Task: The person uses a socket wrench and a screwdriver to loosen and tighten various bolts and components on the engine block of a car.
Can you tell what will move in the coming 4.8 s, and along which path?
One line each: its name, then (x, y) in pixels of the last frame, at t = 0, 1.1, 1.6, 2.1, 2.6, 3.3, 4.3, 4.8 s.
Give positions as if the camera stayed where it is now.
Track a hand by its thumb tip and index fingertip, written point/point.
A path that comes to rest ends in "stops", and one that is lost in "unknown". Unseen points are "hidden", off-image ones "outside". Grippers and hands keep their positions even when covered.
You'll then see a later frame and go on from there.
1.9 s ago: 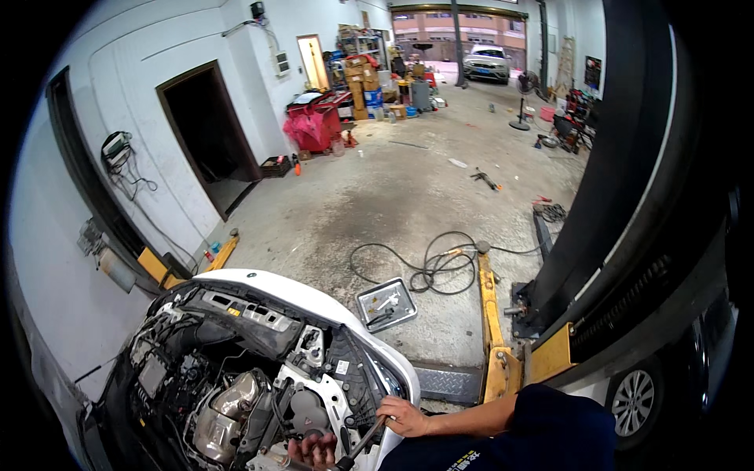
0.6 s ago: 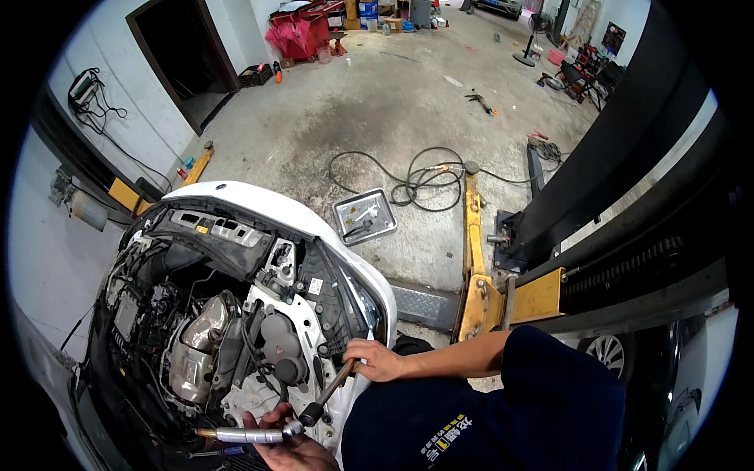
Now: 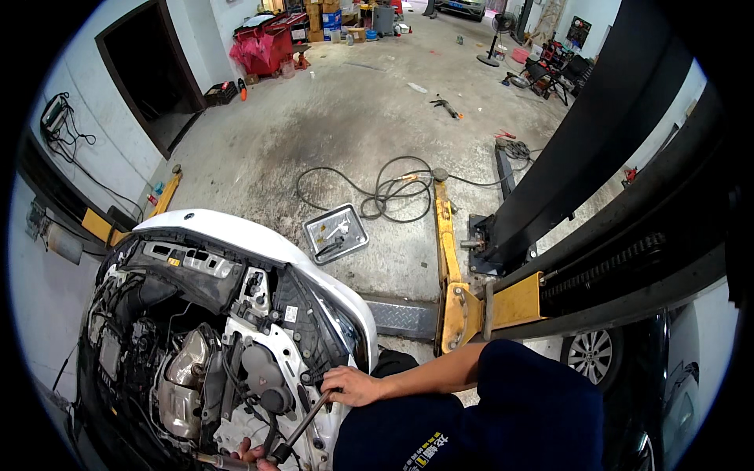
long metal extension bar with spark plug socket: (282, 452) (269, 432) (194, 409) (161, 370) (169, 357) (160, 348) (144, 357) (137, 374)
left hand: (258, 458)/(231, 450) (236, 450)/(212, 458) (167, 420)/(163, 425) (146, 388)/(150, 384) (157, 397)/(162, 394) outside stops
right hand: (328, 398)/(328, 393) (328, 394)/(329, 387) (248, 374)/(246, 368) (194, 337)/(191, 334) (184, 335)/(182, 331) (164, 328)/(161, 322) (140, 336)/(136, 332) (127, 349)/(128, 348)

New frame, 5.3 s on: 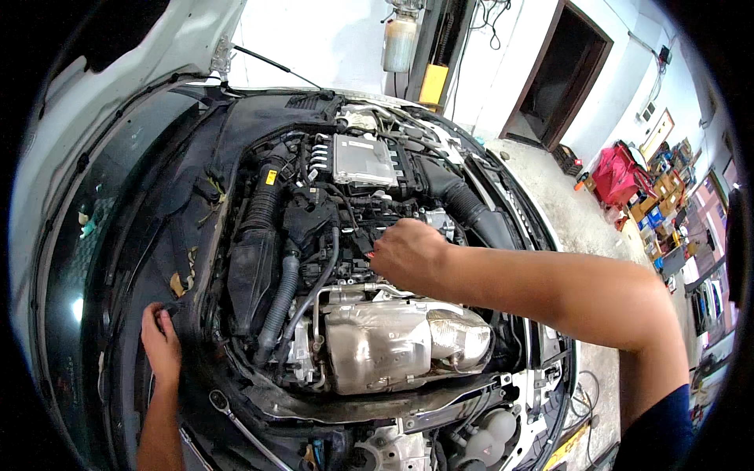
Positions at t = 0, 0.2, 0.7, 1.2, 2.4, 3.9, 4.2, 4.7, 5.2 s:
long metal extension bar with spark plug socket: (398, 262) (392, 263) (375, 268) (372, 268) (378, 260) (387, 264) (390, 260) (411, 262) (409, 261)
left hand: (161, 312)/(158, 305) (163, 311)/(160, 304) (165, 306)/(162, 301) (169, 304)/(166, 301) (169, 296)/(163, 288) (170, 298)/(167, 295) (169, 303)/(165, 300) (178, 299)/(174, 299) (177, 301)/(173, 300)
right hand: (392, 269)/(397, 270) (365, 271)/(369, 268) (392, 258)/(393, 252) (394, 255)/(396, 251) (386, 236)/(388, 225) (400, 244)/(406, 229) (405, 246)/(423, 238) (425, 251)/(433, 246) (425, 241)/(436, 241)

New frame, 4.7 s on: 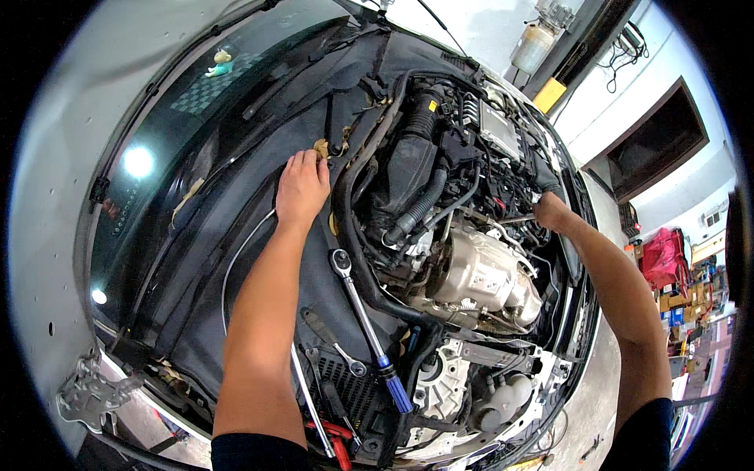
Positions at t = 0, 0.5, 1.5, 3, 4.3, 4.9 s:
long metal extension bar with spark plug socket: (517, 219) (515, 218) (502, 212) (509, 218) (502, 218) (496, 214)
right hand: (531, 216)/(537, 215) (533, 208)/(538, 213) (508, 206)/(517, 205) (519, 221)/(523, 216) (514, 213)/(521, 214) (512, 214)/(514, 212)

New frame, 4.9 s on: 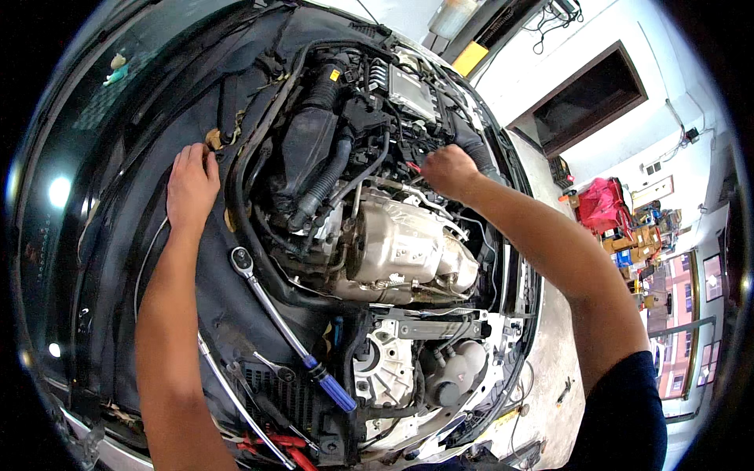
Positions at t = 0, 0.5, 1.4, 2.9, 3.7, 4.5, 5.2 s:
long metal extension bar with spark plug socket: (416, 180) (418, 183) (425, 183) (426, 186) (452, 183) stops
torque wrench with blue handle: (289, 333) (289, 333) (289, 333) (289, 333) (290, 331) (456, 303) (519, 254)
left hand: (209, 154)/(203, 154) (210, 154)/(205, 153) (210, 156)/(204, 152) (207, 154)/(201, 154) (214, 152)/(206, 150) (193, 157)/(187, 154) (190, 159)/(183, 155)
right hand: (436, 178)/(438, 177) (436, 180)/(441, 178) (436, 184)/(445, 180) (437, 177)/(452, 177) (273, 334)/(291, 320) (434, 261)/(423, 275) (508, 197)/(498, 228)

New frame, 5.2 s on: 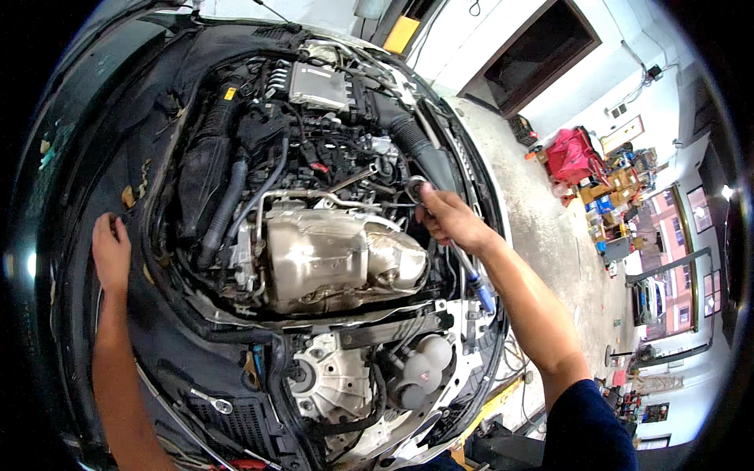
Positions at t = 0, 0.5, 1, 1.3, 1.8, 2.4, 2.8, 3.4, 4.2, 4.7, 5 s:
long metal extension bar with spark plug socket: (352, 179) (352, 179) (328, 173) (302, 174) (301, 175) hidden hidden hidden hidden (262, 177) (275, 176)
torque wrench with blue handle: (454, 244) (436, 215) (386, 137) (379, 137) (359, 110) (379, 130) (308, 259) (237, 155) (358, 252) (183, 189) (193, 175)
left hand: (115, 219)/(110, 215) (116, 216)/(110, 212) (117, 219)/(111, 215) (119, 217)/(114, 215) (122, 214)/(118, 214) (126, 212)/(122, 211) (211, 302)/(231, 309) (205, 139)/(200, 141) (404, 270)/(390, 266) (168, 206)/(179, 188) (222, 149)/(211, 164)
right hand: (425, 181)/(422, 218) (388, 153)/(410, 188) (336, 149)/(347, 148) (309, 142)/(327, 145) (311, 164)/(311, 132) (298, 168)/(327, 154) (291, 146)/(320, 154) (313, 143)/(309, 169) (400, 387)/(394, 377) (454, 300)/(463, 286) (464, 282)/(477, 272)

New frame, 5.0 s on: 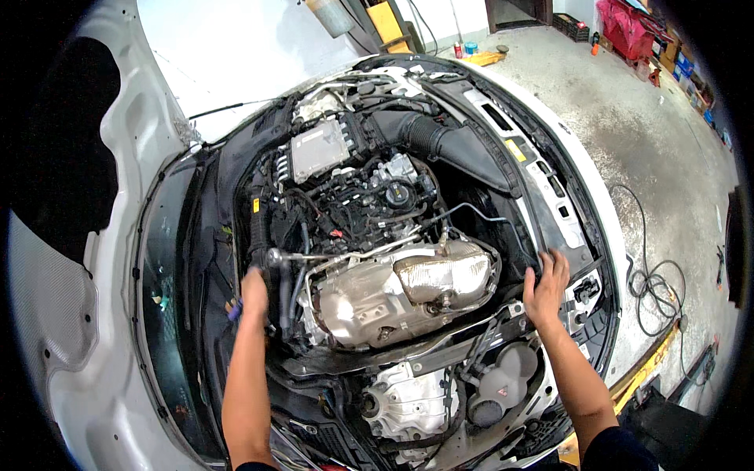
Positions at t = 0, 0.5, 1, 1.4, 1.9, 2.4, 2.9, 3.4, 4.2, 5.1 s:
torque wrench with blue handle: (253, 286) (321, 176) (415, 226) (380, 173) (399, 286) (371, 256) (371, 229) (370, 218) (358, 159) (351, 179)
left hand: (255, 265)/(261, 272) (328, 229)/(306, 187) (391, 237)/(370, 236) (362, 208)/(343, 214) (373, 255)/(357, 255) (327, 237)/(318, 244) (315, 234)/(310, 238) (323, 233)/(317, 232) (320, 220)/(316, 226) (332, 222)/(322, 229)
right hand: (532, 271)/(544, 253) (533, 269)/(548, 252) (463, 294)/(470, 255) (396, 153)/(374, 133) (446, 331)/(449, 307) (395, 267)/(397, 264) (362, 251)/(361, 243) (364, 235)/(367, 227) (336, 205)/(332, 185) (341, 206)/(341, 193)

